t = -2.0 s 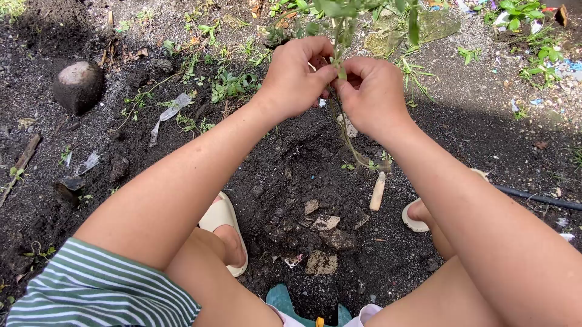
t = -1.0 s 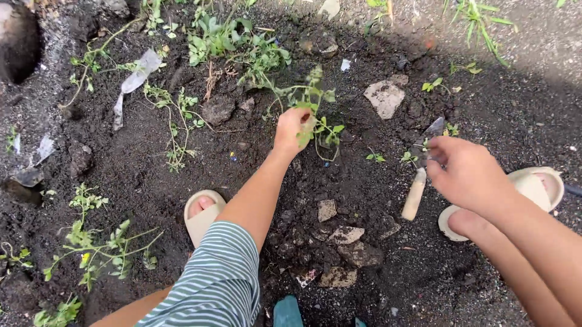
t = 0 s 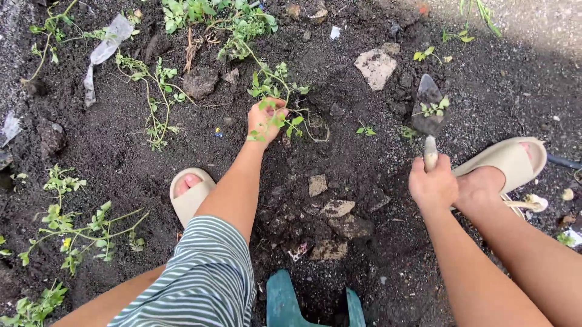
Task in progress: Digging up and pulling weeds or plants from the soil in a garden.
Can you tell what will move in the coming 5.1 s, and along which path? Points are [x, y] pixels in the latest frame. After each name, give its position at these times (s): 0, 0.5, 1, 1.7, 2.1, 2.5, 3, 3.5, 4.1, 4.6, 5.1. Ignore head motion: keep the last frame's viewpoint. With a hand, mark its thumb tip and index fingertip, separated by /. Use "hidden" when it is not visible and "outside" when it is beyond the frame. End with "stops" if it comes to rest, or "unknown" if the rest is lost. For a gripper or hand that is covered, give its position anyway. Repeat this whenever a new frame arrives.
hand trowel with wooden handle: [430, 132] [439, 140] [419, 172] [338, 187] [308, 221] [322, 189] [345, 107] [311, 97] [403, 11] [336, 171] [292, 198]
leafy seedling with long root: [282, 104] [281, 105] [279, 109] [277, 111] [273, 106] [272, 102] [270, 100] [269, 103] [270, 106] [265, 104] [261, 106]
white printed wrapper scrap: [298, 250] [298, 250] [298, 250] [294, 189] [313, 129] [313, 129] [313, 129] [334, 89] [372, 16] [392, 24] [392, 24]
pale oblong stone shard: [337, 208] [337, 208] [337, 208] [342, 159] [335, 125] stops
left hand: [286, 114]/[284, 105] [287, 115]/[286, 108] [286, 118]/[286, 109] [285, 119]/[283, 111] [278, 120]/[280, 112] [275, 117]/[278, 111] [278, 111]/[276, 104] [284, 110]/[284, 107] [283, 117]/[280, 109] [278, 112]/[278, 106] [276, 114]/[276, 109]
right hand: [423, 163]/[438, 160] [422, 170]/[444, 168] [432, 190]/[438, 176] [352, 209]/[360, 197] [324, 240]/[333, 232] [330, 208]/[339, 205] [335, 130]/[344, 139] [302, 120]/[305, 118] [376, 40]/[385, 36] [349, 187]/[357, 184] [310, 216]/[317, 203]

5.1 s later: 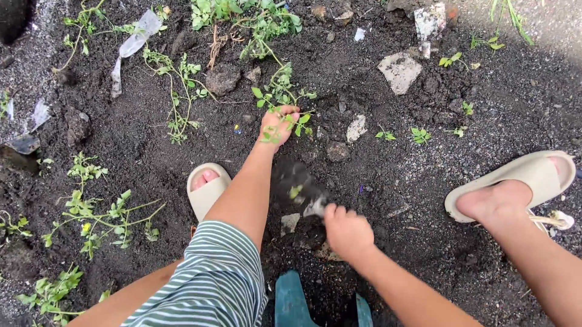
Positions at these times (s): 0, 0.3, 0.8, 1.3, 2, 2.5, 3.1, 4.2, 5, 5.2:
hand trowel with wooden handle: [309, 202] [364, 153] [458, 181] [391, 218] [365, 209] [370, 177] [405, 182] [368, 140] [422, 139] [420, 133]
leafy seedling with long root: [283, 107] [281, 108] [283, 108] [286, 111] [286, 108] [287, 111] [287, 108] [293, 110] [317, 119] [312, 119]
flat brown speckled stone: hidden hidden hidden [369, 223] [308, 182] stops
left hand: [298, 116]/[298, 110] [298, 118]/[296, 114] [298, 119]/[298, 114] [301, 121]/[300, 115] [300, 120]/[298, 115] [301, 120]/[299, 116] [299, 117]/[300, 113] [308, 118]/[308, 114] [314, 139]/[319, 111] [311, 143]/[313, 104]
right hand: [328, 223]/[337, 210] [377, 171]/[389, 166] [485, 203]/[485, 189] [414, 234]/[412, 222] [385, 228]/[388, 218] [382, 199]/[391, 194] [433, 192]/[430, 180] [382, 157]/[390, 153] [422, 154]/[425, 159] [420, 143]/[420, 153]

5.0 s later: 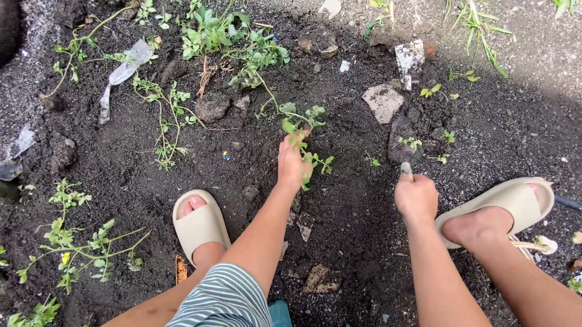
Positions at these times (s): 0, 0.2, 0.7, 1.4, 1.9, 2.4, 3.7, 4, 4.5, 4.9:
hand trowel with wooden handle: [405, 160] [402, 155] [444, 148] [390, 119] [333, 144] [350, 143] [353, 163] [330, 167] [331, 169] [335, 159]
leafy seedling with long root: [305, 141] [299, 141] [301, 140] [296, 144] [298, 153] stops
left hand: [302, 159]/[307, 132] [299, 163]/[300, 126] [293, 134]/[295, 131] [288, 137]/[284, 132] [303, 152]/[301, 140] [304, 148]/[305, 114] [297, 171]/[292, 147] [298, 169]/[296, 147] [297, 164]/[293, 130] [298, 165]/[290, 132]
right hand: [405, 175]/[408, 179] [402, 164]/[403, 173] [431, 165]/[440, 166] [374, 145]/[386, 139] [337, 169]/[341, 155] [350, 175]/[357, 162] [353, 191]/[354, 189] [337, 187]/[332, 193] [335, 184]/[340, 190] [342, 174]/[342, 185]

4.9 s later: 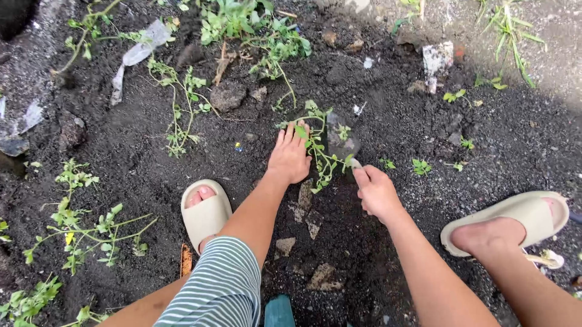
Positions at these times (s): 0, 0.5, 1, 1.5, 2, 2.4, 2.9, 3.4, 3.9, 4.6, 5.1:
hand trowel with wooden handle: [348, 154] [341, 160] [364, 155] [378, 151] [383, 174] [359, 171] [355, 178] [351, 157] [372, 156] [369, 75] outside
bunch of leafy weed stems: [89, 27] [89, 27] [89, 27] [89, 27] [89, 27] [89, 27] [89, 27] [89, 27] [89, 27] [89, 27] outside
left hand: [309, 158]/[304, 124] [314, 159]/[308, 127] [311, 164]/[302, 136] [312, 187]/[299, 167] [281, 164]/[259, 144] [327, 179]/[316, 158] [306, 173]/[284, 151] [322, 189]/[312, 160] [309, 196]/[307, 182] [115, 107]/[122, 83] [86, 13]/[80, 5]
right hand: [355, 171]/[353, 182] [345, 173]/[349, 176] [366, 171]/[367, 183] [380, 173]/[385, 182] [368, 198]/[377, 200] [352, 194]/[361, 197] [340, 197]/[352, 199] [353, 178]/[350, 190] [375, 165]/[382, 183] [380, 111]/[377, 132] outside/[259, 7]

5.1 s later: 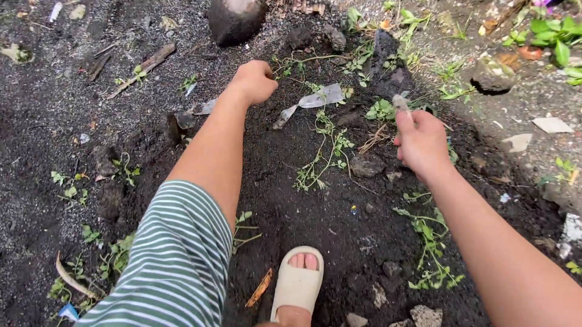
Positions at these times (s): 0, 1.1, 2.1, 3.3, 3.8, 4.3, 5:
hand trowel with wooden handle: [396, 89] [381, 28] [421, 67] [388, 107] [382, 109] [304, 104] [134, 116]
bunch of leafy weed stems: [293, 65] [353, 67] [411, 83] [378, 110] [375, 110] [303, 96] [174, 113]
thin forked weed vine: [326, 153] [326, 153] [326, 153] [295, 134] [310, 126] hidden hidden
left hand: [274, 86]/[270, 79] [327, 45]/[331, 39] [284, 57]/[286, 53] [295, 147]/[288, 146] [321, 140]/[318, 141] [291, 122]/[286, 124] [141, 118]/[171, 139]
right hand: [400, 116]/[397, 128] [367, 63]/[366, 46] [401, 92]/[405, 89] [367, 129]/[371, 126] [361, 134]/[363, 132] [295, 109]/[292, 108] [133, 150]/[136, 146]

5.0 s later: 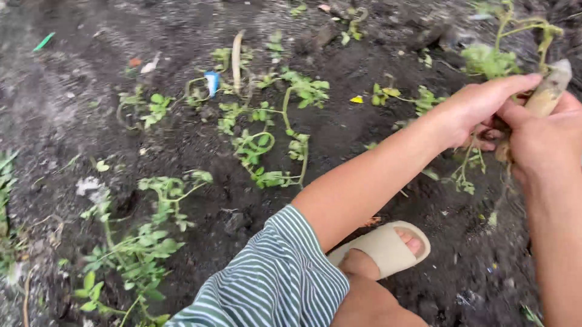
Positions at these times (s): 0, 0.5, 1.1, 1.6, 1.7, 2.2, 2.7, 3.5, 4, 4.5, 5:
hand trowel with wooden handle: [555, 77] [431, 71] outside outside [458, 1] [326, 68] [313, 82] [315, 78] [317, 82] [318, 79] [322, 80]
bunch of leafy weed stems: [496, 82] [393, 86] [535, 85] [468, 52] [423, 48] [319, 106] [309, 110] [306, 108] [310, 106] [306, 112] [310, 110]
curved weed stem with small leaves: [255, 80] [255, 80] [255, 80] [255, 80] [255, 80] [255, 80] [255, 80] [255, 80] [255, 80] [255, 80] [153, 109]
left hand: [535, 78]/[519, 116] [398, 96]/[404, 99] outside/[575, 45] [342, 42]/[329, 26] [296, 83]/[291, 77] [282, 139]/[287, 119] [259, 125]/[261, 118] [248, 142]/[238, 137] [303, 127]/[300, 116] [173, 140]/[142, 120] [163, 122]/[170, 128]
right hand: [495, 101]/[504, 100] [399, 93]/[404, 84] outside/[559, 54] [475, 22]/[483, 17] [426, 30]/[432, 14] [312, 90]/[315, 81] [302, 103]/[302, 105] [302, 110]/[302, 103] [304, 100]/[306, 98] [307, 105]/[309, 103] [310, 103]/[310, 102]

